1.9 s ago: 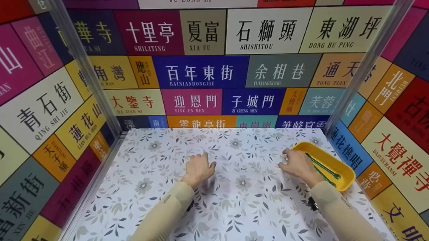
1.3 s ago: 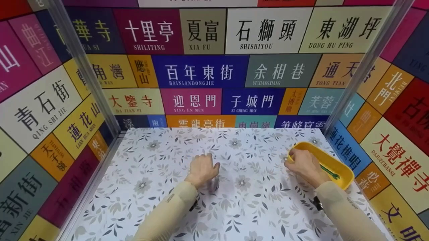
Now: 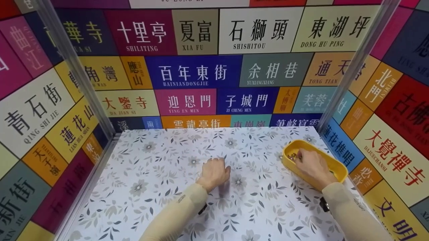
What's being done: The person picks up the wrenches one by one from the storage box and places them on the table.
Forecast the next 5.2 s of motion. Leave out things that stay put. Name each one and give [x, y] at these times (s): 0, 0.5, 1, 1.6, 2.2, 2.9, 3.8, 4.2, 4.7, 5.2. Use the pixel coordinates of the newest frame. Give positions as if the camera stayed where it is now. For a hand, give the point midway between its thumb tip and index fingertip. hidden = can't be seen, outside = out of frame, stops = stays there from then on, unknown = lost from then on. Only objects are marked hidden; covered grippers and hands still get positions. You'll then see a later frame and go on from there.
left hand: [229, 163] [237, 163] [246, 165] [259, 168] [268, 170] [274, 174] [291, 177] [297, 179] [303, 181] [305, 182]
right hand: [300, 156] [303, 157] [311, 159] [317, 160] [322, 163] [334, 165] [343, 164] stops

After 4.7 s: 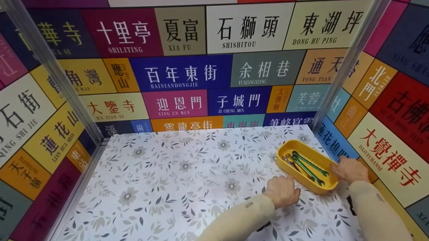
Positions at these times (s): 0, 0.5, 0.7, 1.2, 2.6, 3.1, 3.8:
yellow plastic storage box: [308, 167] [308, 167] [306, 167] [304, 166] [299, 166] stops
left hand: [297, 184] [300, 185] [301, 185] [300, 187] [297, 181] [292, 176] [285, 171]
right hand: [341, 161] [339, 163] [338, 165] [336, 168] [331, 174] [328, 173] [323, 172]

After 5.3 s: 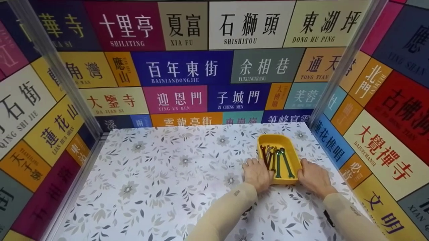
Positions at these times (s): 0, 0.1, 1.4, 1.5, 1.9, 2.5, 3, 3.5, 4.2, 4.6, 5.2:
yellow plastic storage box: [280, 159] [278, 158] [266, 159] [265, 159] [261, 159] [255, 159] [250, 159] [246, 159] [240, 161] stops
left hand: [270, 162] [269, 162] [251, 163] [250, 162] [246, 163] [240, 163] [237, 164] [233, 165] [227, 166] [226, 167] [229, 154]
right hand: [303, 164] [302, 164] [289, 167] [288, 167] [284, 166] [277, 165] [274, 165] [270, 165] [264, 166] stops

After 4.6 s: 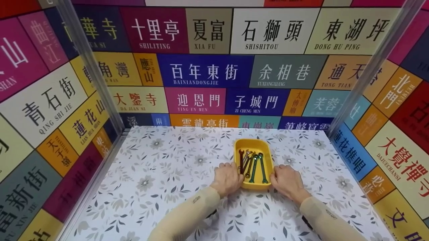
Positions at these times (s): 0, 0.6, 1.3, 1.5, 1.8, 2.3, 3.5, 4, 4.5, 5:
dark red wrench: [241, 161] [241, 161] hidden hidden hidden hidden [241, 157] [245, 158] [248, 158] [249, 157]
left hand: [240, 169] [244, 157] [255, 154] [256, 153] [257, 155] [259, 159] [255, 164] [254, 162] [257, 159] [256, 154]

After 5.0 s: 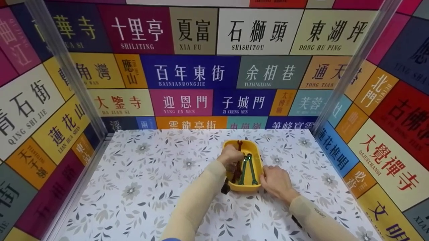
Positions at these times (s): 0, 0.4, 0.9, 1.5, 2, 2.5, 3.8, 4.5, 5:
dark red wrench: [239, 159] [235, 159] [228, 155] [219, 155] [212, 158] [205, 165] [203, 172] stops
left hand: [245, 155] [241, 153] [233, 150] [223, 150] [215, 154] [209, 160] [205, 166] [205, 166] [209, 161]

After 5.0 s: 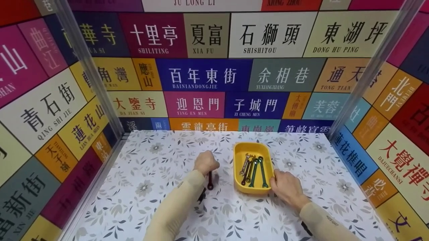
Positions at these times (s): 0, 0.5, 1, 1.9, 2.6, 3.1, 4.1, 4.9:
left hand: [219, 163] [224, 157] [229, 155] [239, 154] [248, 153] [255, 156] [260, 166] [265, 170]

